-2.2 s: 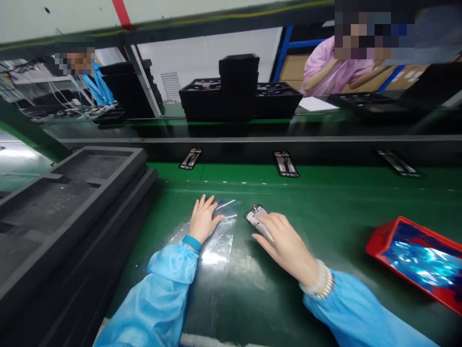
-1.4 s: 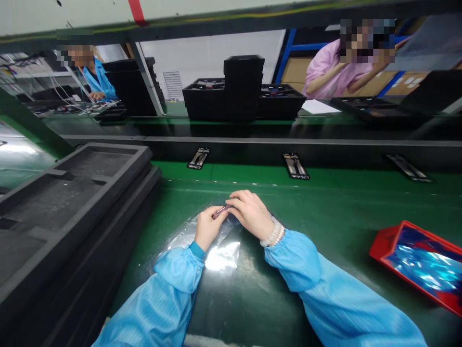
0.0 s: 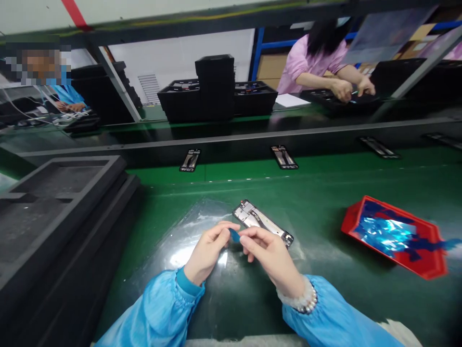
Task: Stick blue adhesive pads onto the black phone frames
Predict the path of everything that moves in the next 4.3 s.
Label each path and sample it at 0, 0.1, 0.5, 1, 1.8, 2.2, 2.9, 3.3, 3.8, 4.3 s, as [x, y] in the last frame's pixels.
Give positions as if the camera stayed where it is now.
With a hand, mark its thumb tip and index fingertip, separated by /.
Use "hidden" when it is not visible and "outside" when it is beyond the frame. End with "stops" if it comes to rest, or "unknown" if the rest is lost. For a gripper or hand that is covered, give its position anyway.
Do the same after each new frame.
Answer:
black phone frame: [263, 224] [263, 224] [263, 224] [263, 224] [261, 224] [248, 263] [250, 270] stops
blue adhesive pad: [235, 235] [235, 237] [240, 246] [243, 242] [254, 246] [259, 247] [243, 242] [243, 242] [242, 246] [242, 247]
left hand: [229, 229]/[238, 228] [232, 229]/[238, 228] [237, 237]/[233, 226] [238, 236]/[240, 235] [234, 227]/[233, 225] [242, 239]/[238, 225] [246, 248]/[239, 223] [248, 249]/[242, 224] [241, 243]/[245, 239] [242, 245]/[246, 238]
right hand: [239, 235]/[237, 240] [238, 239]/[239, 246] [245, 246]/[247, 258] [250, 240]/[253, 254] [261, 241]/[275, 211] [266, 252]/[263, 252] [249, 236]/[252, 248] [249, 237]/[252, 248] [249, 240]/[251, 250] [249, 240]/[251, 251]

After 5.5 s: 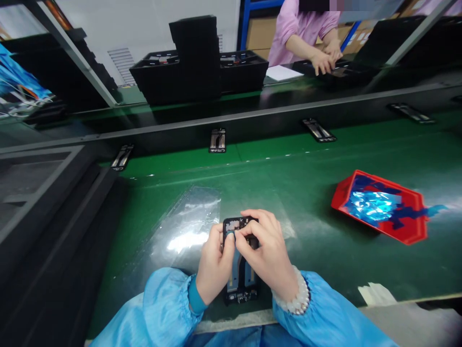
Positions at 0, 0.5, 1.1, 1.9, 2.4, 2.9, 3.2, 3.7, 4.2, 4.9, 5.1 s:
black phone frame: [240, 261] [238, 253] [237, 252] [232, 253] [238, 253] [238, 258] [238, 257] [240, 252] [239, 250] [237, 250] [240, 255]
blue adhesive pad: [231, 234] [229, 236] [225, 231] [225, 227] [230, 227] [235, 227] [239, 227] [245, 226] hidden hidden hidden
left hand: [230, 234]/[234, 228] [226, 241]/[227, 229] [223, 234]/[225, 223] [223, 230]/[225, 216] [230, 233]/[229, 209] [234, 237]/[224, 208] [232, 240]/[222, 209] [235, 236]/[224, 208] [233, 231]/[227, 210] [230, 236]/[229, 217] [231, 237]/[231, 217]
right hand: [242, 232]/[243, 239] [235, 233]/[242, 238] [232, 229]/[237, 215] [231, 228]/[236, 219] [237, 222]/[243, 215] [234, 233]/[227, 231] [232, 232]/[229, 235] [265, 223]/[262, 224] unknown

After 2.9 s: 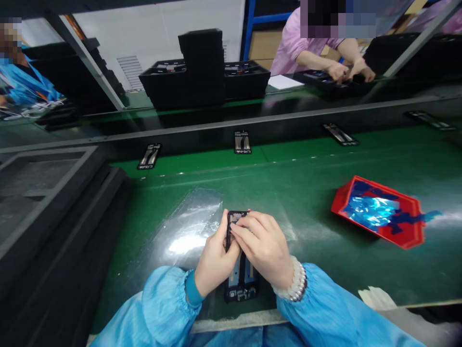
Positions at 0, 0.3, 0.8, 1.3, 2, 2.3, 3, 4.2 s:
black phone frame: [240, 257] [240, 257] [243, 252] [242, 250] [240, 250] [243, 255] [248, 261] [246, 137]
blue adhesive pad: [239, 226] [242, 226] [248, 226] hidden hidden hidden hidden hidden
left hand: [238, 237]/[228, 209] [235, 239]/[225, 210] [238, 236]/[228, 209] [236, 231]/[230, 211] [234, 236]/[232, 218] [235, 237]/[234, 218] [242, 237]/[241, 220] unknown
right hand: [238, 232]/[230, 230] [236, 231]/[233, 234] [268, 224]/[265, 225] unknown

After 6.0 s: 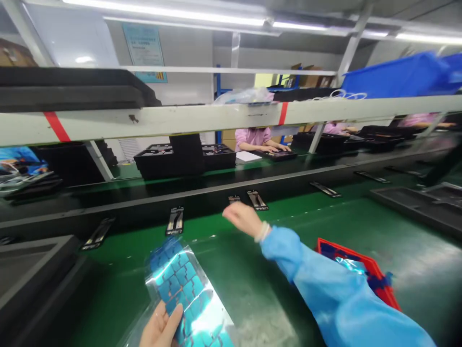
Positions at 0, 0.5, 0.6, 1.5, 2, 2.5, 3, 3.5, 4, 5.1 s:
black phone frame: [257, 200] [252, 197] [248, 207] [256, 296] [256, 296] [256, 296] [256, 296] [256, 296] [256, 296] outside
sheet of blue adhesive pads: [188, 294] [189, 314] [183, 324] [166, 333] [168, 320] [144, 336] stops
blue adhesive pad: hidden hidden hidden hidden outside outside [231, 341] [237, 344] outside [257, 341]
left hand: [189, 300]/[183, 288] [180, 298]/[175, 281] [174, 302]/[172, 284] outside/[186, 337] outside outside [223, 336]/[229, 343] [218, 336]/[222, 338] outside/[229, 345] [216, 334]/[210, 298]
right hand: [227, 216]/[229, 217] [246, 200]/[254, 196] [247, 219]/[257, 207] outside outside outside outside outside outside outside

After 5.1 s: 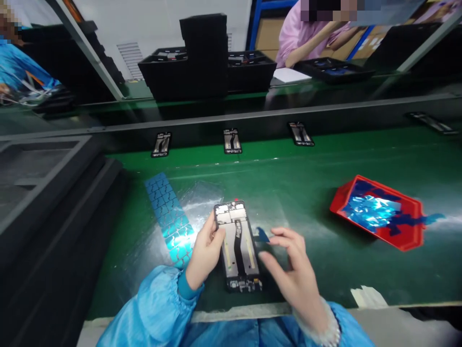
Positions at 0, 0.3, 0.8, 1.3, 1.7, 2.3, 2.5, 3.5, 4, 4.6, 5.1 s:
black phone frame: [238, 246] [242, 258] [242, 262] [242, 262] [242, 265] [242, 260] [238, 263] [236, 262] [236, 262] [235, 252] [237, 259]
blue adhesive pad: [262, 235] [239, 231] [235, 231] [236, 233] [236, 236] [232, 236] [232, 235] [232, 231] hidden hidden hidden
left hand: [228, 226]/[223, 205] [234, 237]/[231, 213] [237, 238]/[233, 216] [235, 236]/[237, 220] [234, 234]/[234, 226] [229, 238]/[227, 223] [225, 236]/[227, 220] [234, 242]/[227, 214] [232, 245]/[226, 216] [230, 237]/[222, 215] [234, 238]/[229, 216]
right hand: [260, 252]/[263, 241] [247, 227]/[248, 235] [243, 226]/[245, 237] [243, 228]/[245, 238] [243, 232]/[242, 240] [241, 233]/[251, 218] [240, 235]/[242, 214] [237, 237]/[231, 235] [235, 237]/[230, 238] [362, 216]/[355, 213] [275, 231]/[262, 224]

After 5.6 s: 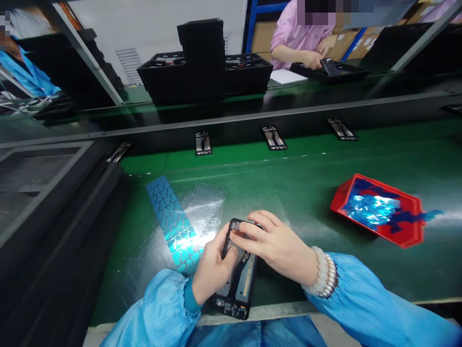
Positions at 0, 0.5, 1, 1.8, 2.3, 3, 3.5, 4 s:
black phone frame: [238, 269] [236, 202] [263, 137] stops
black phone frame: [274, 138] [274, 138] [277, 130] [249, 211] [259, 213] [259, 213] [259, 213] [248, 223]
blue adhesive pad: hidden hidden hidden hidden [196, 256] [224, 256] [229, 240] hidden
left hand: [238, 245]/[238, 222] [223, 228]/[205, 204] [221, 230]/[221, 217] [199, 267]/[190, 229] [202, 262]/[203, 246] [223, 247]/[227, 249] [227, 227]/[228, 238] [229, 223]/[216, 210]
right hand: [247, 240]/[232, 238] [237, 193]/[235, 189] [269, 137]/[278, 134] [247, 232]/[251, 211] [204, 256]/[202, 253] [225, 244]/[225, 249] [230, 244]/[232, 251] [252, 241]/[267, 209]

